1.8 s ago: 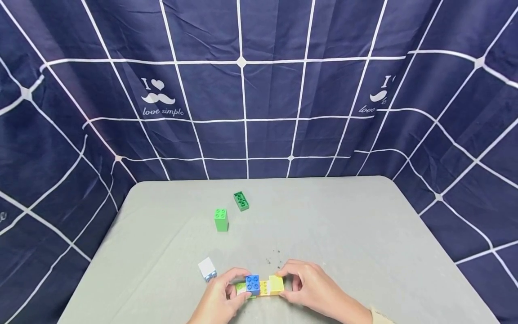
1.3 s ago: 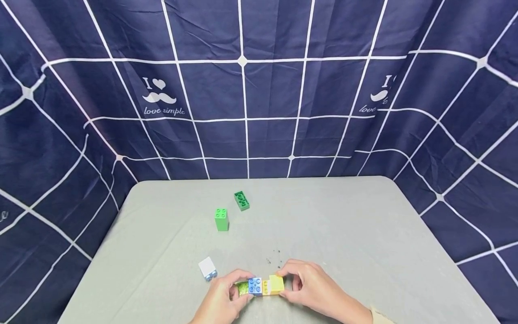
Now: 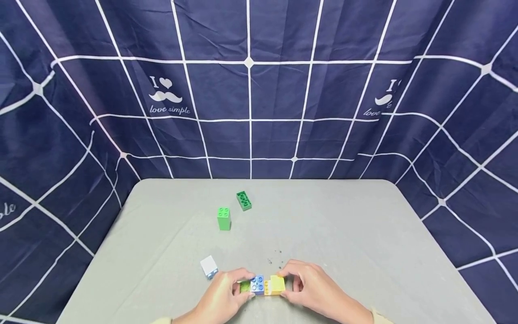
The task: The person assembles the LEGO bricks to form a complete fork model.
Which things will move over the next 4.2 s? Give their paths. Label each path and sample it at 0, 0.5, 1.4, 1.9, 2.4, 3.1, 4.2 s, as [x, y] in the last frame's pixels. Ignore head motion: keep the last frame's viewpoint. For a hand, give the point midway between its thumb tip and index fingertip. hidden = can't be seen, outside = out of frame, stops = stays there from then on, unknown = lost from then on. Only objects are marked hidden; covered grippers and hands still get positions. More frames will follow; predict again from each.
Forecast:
pale blue-white square LEGO brick: [210, 266] [210, 266] [210, 266] [210, 266] [210, 267] [210, 265] [203, 257]
left hand: [264, 290] [263, 291] [240, 288] [218, 275] [215, 274] [217, 269] [211, 261]
right hand: [285, 291] [285, 289] [268, 291] stops

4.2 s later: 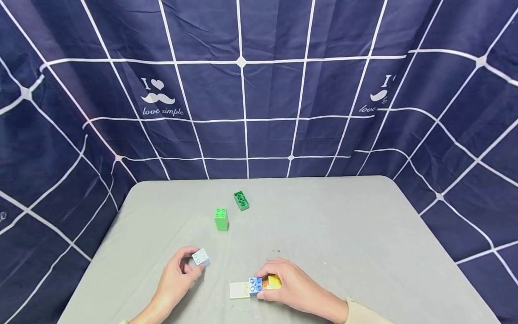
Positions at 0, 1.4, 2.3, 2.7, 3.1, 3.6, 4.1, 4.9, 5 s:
pale blue-white square LEGO brick: [201, 258] [223, 278] [231, 287] stops
left hand: [208, 262] [230, 281] [241, 291] [242, 291] [245, 293] [244, 293] [244, 294] [248, 292] [248, 292]

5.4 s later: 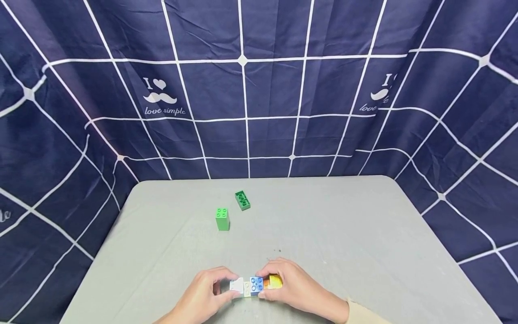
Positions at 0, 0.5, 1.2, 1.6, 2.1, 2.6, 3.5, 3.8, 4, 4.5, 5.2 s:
right hand: [264, 291] [264, 291] [266, 287] [272, 261] [273, 239] [265, 219] [255, 209] [253, 208] [253, 208] [252, 208] [260, 207]

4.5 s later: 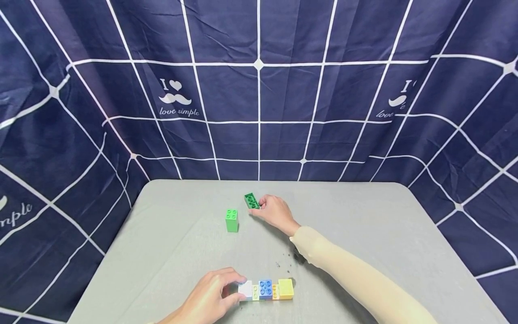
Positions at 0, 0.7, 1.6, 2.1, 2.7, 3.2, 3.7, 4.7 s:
dark green 2x4 LEGO brick: [253, 202] [256, 202] [261, 209] [264, 216] [272, 230] [273, 235] stops
right hand: [262, 210] [270, 210] [276, 210] [280, 216] [287, 229] [289, 236] stops

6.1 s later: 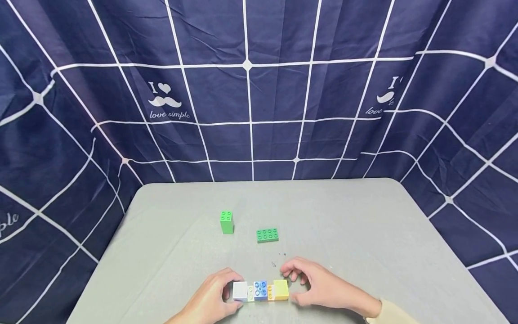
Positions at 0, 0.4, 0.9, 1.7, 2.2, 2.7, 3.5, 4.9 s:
dark blue square LEGO brick: [261, 290] [261, 290] [261, 290] [261, 286] [264, 273] [267, 261] [270, 245] [268, 227]
pale blue-white square LEGO brick: [240, 291] [240, 291] [240, 291] [240, 288] [244, 275] [247, 263] [251, 246] [251, 230]
yellow stepped LEGO piece: [278, 290] [278, 290] [278, 290] [279, 287] [282, 272] [285, 262] [288, 244] [283, 227]
lime green flat LEGO brick: [251, 293] [251, 293] [251, 293] [251, 292] [255, 278] [257, 267] [261, 250] [260, 232]
left hand: [251, 298] [250, 298] [248, 300] [249, 297] [251, 283] [257, 272] [262, 258] [263, 237]
right hand: [294, 288] [289, 299] [287, 299] [288, 296] [290, 279] [289, 268] [287, 252] [284, 234]

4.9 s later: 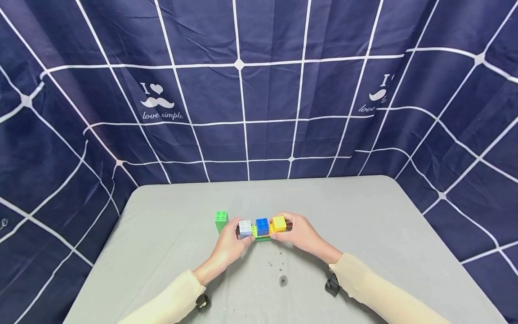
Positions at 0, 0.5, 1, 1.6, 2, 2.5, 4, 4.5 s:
left hand: [258, 236] [260, 234] [259, 235] [260, 236] [260, 237] [261, 238] [242, 247] [224, 240]

